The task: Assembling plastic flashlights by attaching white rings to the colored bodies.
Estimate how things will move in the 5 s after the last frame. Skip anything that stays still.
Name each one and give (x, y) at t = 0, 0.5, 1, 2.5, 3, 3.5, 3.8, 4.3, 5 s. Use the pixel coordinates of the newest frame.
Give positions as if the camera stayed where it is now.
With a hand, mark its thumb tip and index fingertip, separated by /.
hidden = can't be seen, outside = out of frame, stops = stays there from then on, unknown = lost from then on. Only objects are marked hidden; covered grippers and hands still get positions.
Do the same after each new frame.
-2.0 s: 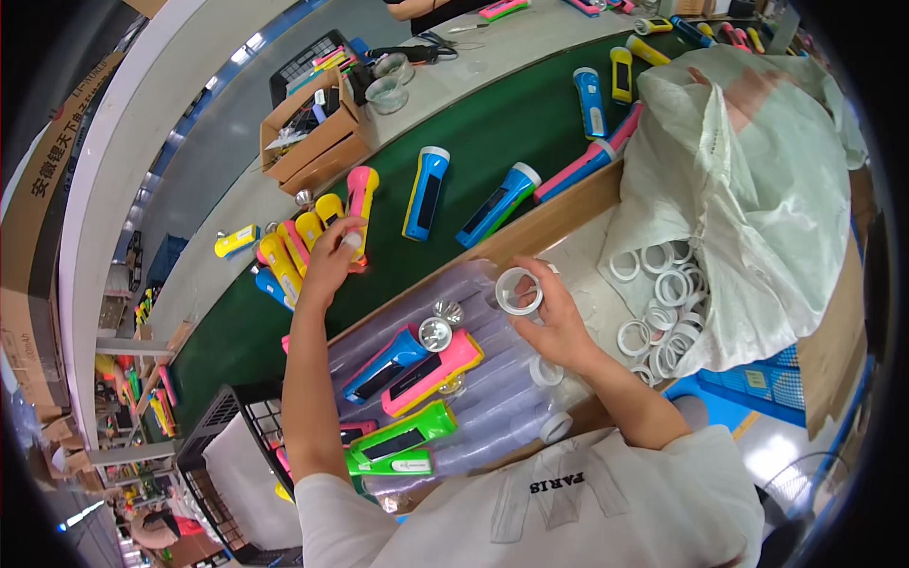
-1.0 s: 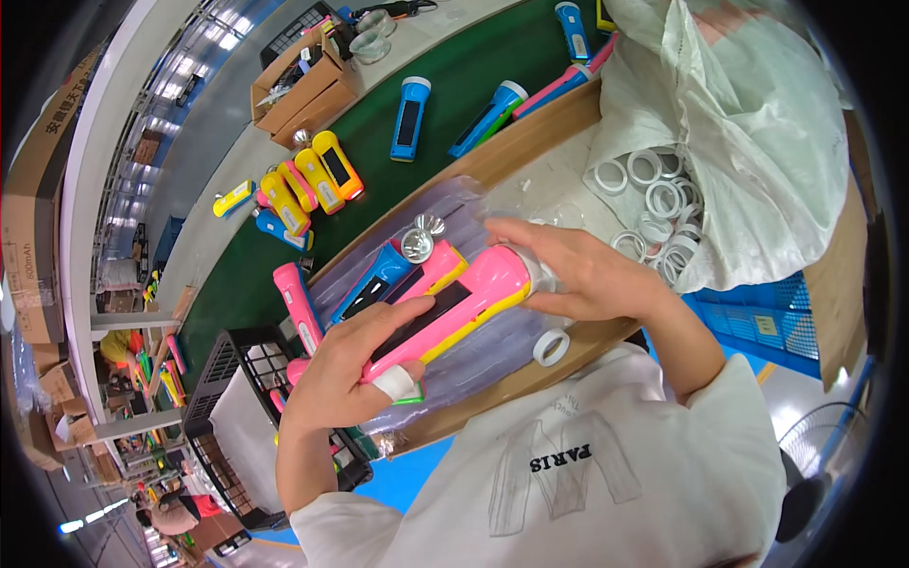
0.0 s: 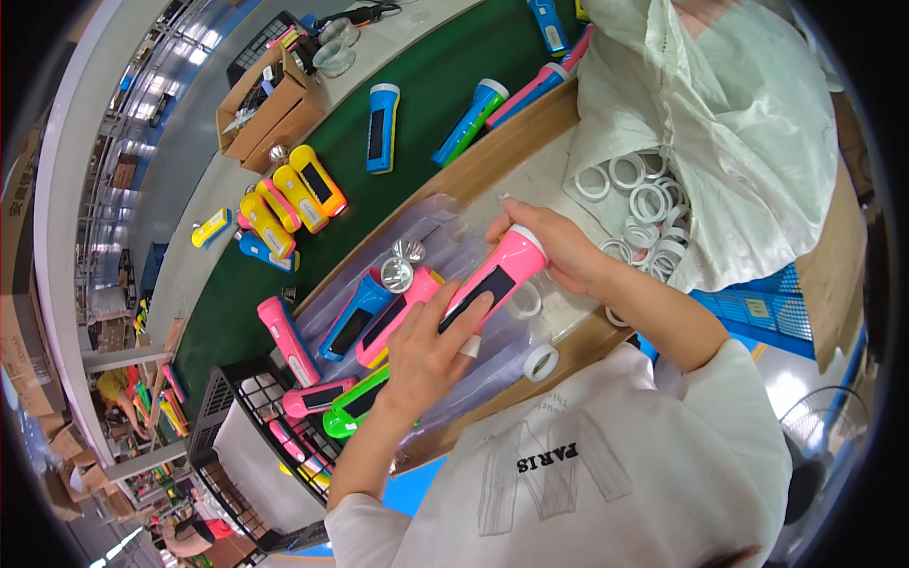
pink and yellow flashlight: (490, 284) (486, 322) (499, 298) (502, 296) (520, 339) (514, 300) (454, 201) (431, 44) (431, 44)
white plastic ring: (528, 240) (540, 285) (538, 256) (510, 222) (521, 260) (519, 231) (449, 136) (410, 65) (410, 65)
white plastic ring: hidden hidden hidden hidden hidden hidden hidden (582, 187) (521, 215)
left hand: (471, 333)/(489, 296) (465, 380)/(488, 335) (467, 335)/(502, 306) (451, 331)/(514, 318) (544, 394)/(559, 326) (530, 346)/(526, 299) (441, 223)/(466, 213) (480, 220)/(477, 203) (498, 193)/(478, 173)
right hand: (510, 207)/(492, 239) (511, 221)/(489, 268) (519, 219)/(502, 252) (533, 220)/(492, 218) (555, 247)/(546, 253) (545, 203)/(521, 208) (551, 205)/(561, 178) (571, 210)/(581, 198) (517, 224)/(519, 188)

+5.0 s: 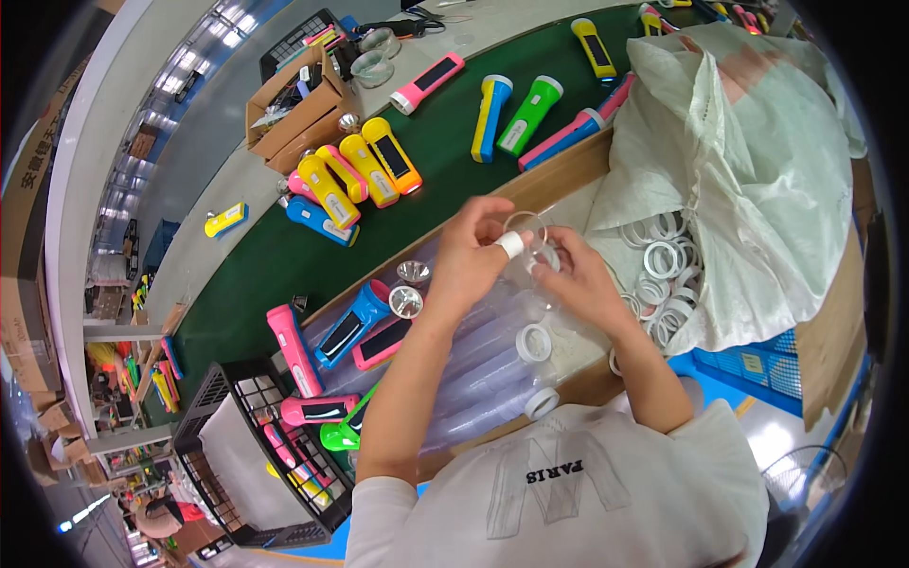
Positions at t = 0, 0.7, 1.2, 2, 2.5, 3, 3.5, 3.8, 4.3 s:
yellow and pink flashlight: (392, 155) (382, 156) (409, 289) (489, 354) (513, 369) (525, 358) (505, 336) (512, 336) (552, 391)
white plastic ring: (544, 260) (559, 223) (549, 284) (570, 312) (601, 346) (595, 339) (554, 299) (564, 287) (581, 354)
clear round lens: (524, 231) (538, 248) (523, 263) (537, 279) hidden hidden hidden hidden (575, 315)
left hand: (526, 237)/(509, 214) (402, 187)/(393, 175) (392, 341)/(400, 325) (449, 403)/(469, 351) (468, 400)/(480, 357) (472, 373)/(509, 363) (477, 379)/(495, 349) (503, 374)/(467, 321) (555, 405)/(535, 354)
right hand: (539, 268)/(545, 232) (560, 225)/(533, 242) (543, 242)/(513, 256) (546, 262)/(515, 251) (567, 300)/(523, 267) (547, 275)/(507, 277) (519, 253)/(497, 278) (551, 260)/(513, 246) (591, 332)/(594, 316)

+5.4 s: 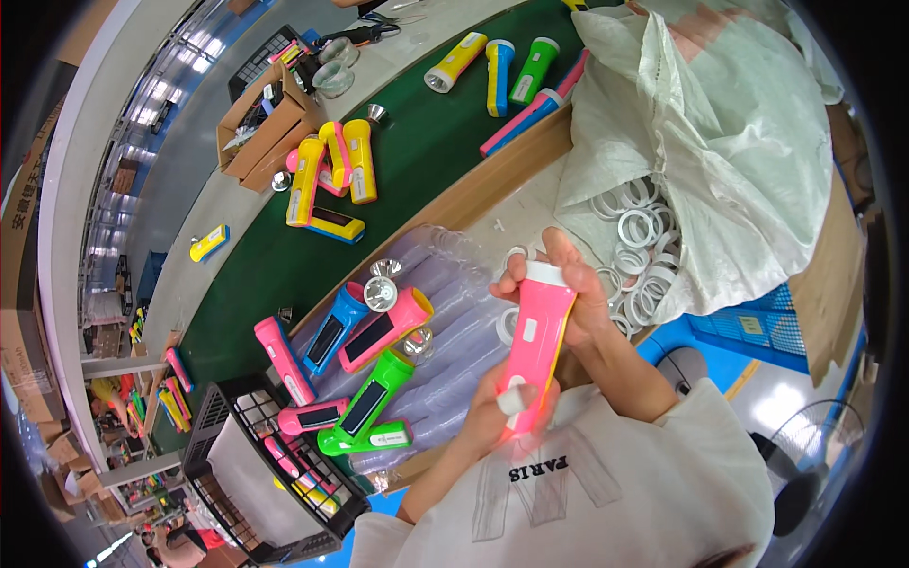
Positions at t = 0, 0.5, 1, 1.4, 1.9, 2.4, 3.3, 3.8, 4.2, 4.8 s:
yellow and pink flashlight: (535, 348) (535, 299) (472, 140) (440, 115) stops
yellow and pink flashlight: (359, 160) (359, 160) (359, 160) (373, 146) (319, 240) (321, 241) (321, 241) (331, 229) (383, 243) (449, 312)
pink and yellow flashlight: (335, 156) (335, 156) (335, 156) (341, 135) (276, 243) (418, 174) stops
yellow and pink flashlight: (304, 182) (304, 182) (304, 182) (309, 170) (251, 275) (273, 247) stops
pink flashlight: (324, 176) (324, 176) (324, 176) (323, 160) (263, 268) (291, 254) stops
blue and yellow flashlight: (335, 223) (335, 223) (335, 223) (335, 223) (295, 307) (299, 295) stops
white plastic ring: (551, 274) (550, 230) (484, 101) (463, 85) stops
white plastic ring: hidden hidden hidden (586, 212) (545, 240) (531, 238) (536, 218) (526, 222) (515, 237) (525, 272)
clear round lens: hidden hidden hidden hidden hidden hidden (509, 218) (526, 222) (515, 237) (525, 272)
left hand: (541, 387)/(547, 352) (459, 319)/(504, 312) (466, 189)/(435, 163) (389, 160)/(356, 136) (315, 261)/(287, 244) (442, 259)/(457, 248) (494, 225)/(509, 211) (336, 255)/(317, 236) (381, 278)/(367, 226) (427, 356)/(433, 299)
right hand: (566, 268)/(559, 269) (555, 224)/(527, 220) (584, 213)/(604, 200) (572, 229)/(586, 220) (546, 261)/(543, 224) (529, 260)/(533, 211) (533, 248)/(533, 189) (525, 251)/(524, 193) (511, 266)/(509, 205) (525, 302)/(516, 229)

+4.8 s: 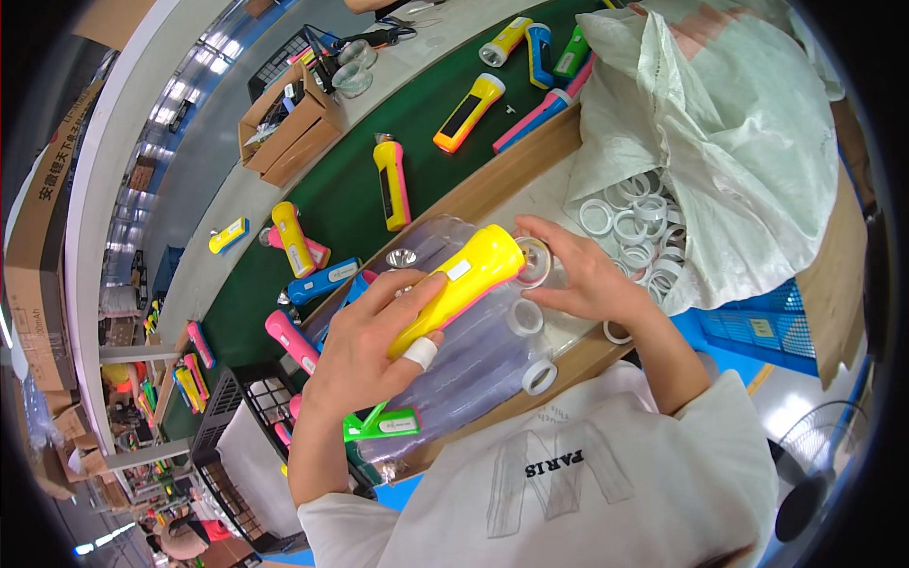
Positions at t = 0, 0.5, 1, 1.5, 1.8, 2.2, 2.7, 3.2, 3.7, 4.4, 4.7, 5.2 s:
yellow and pink flashlight: (454, 291) (491, 312) (497, 294) (495, 288) (512, 284) (521, 277) (520, 287) (533, 364) (526, 311) (529, 317) (511, 313) (521, 307)
white plastic ring: (530, 261) (558, 282) (543, 267) (539, 249) (552, 256) (561, 252) (549, 240) (539, 282) (529, 261) (538, 270) (519, 244) (531, 255)
left hand: (434, 338)/(441, 282) (457, 365)/(477, 326) (470, 345)/(488, 308) (479, 334)/(484, 291) (482, 322)/(516, 291) (494, 321)/(519, 287) (511, 328)/(493, 283) (542, 415)/(572, 361) (554, 348)/(530, 313) (549, 354)/(529, 321) (512, 345)/(524, 308) (555, 347)/(524, 305)
right hand: (530, 291)/(520, 220) (528, 334)/(502, 254) (526, 225)/(497, 250) (529, 218)/(504, 245) (529, 225)/(513, 246) (538, 226)/(522, 246) (538, 207)/(515, 235) (558, 266)/(544, 271) (532, 258)/(536, 246) (530, 273)/(546, 268) (554, 224)/(526, 230) (521, 254)/(523, 239)

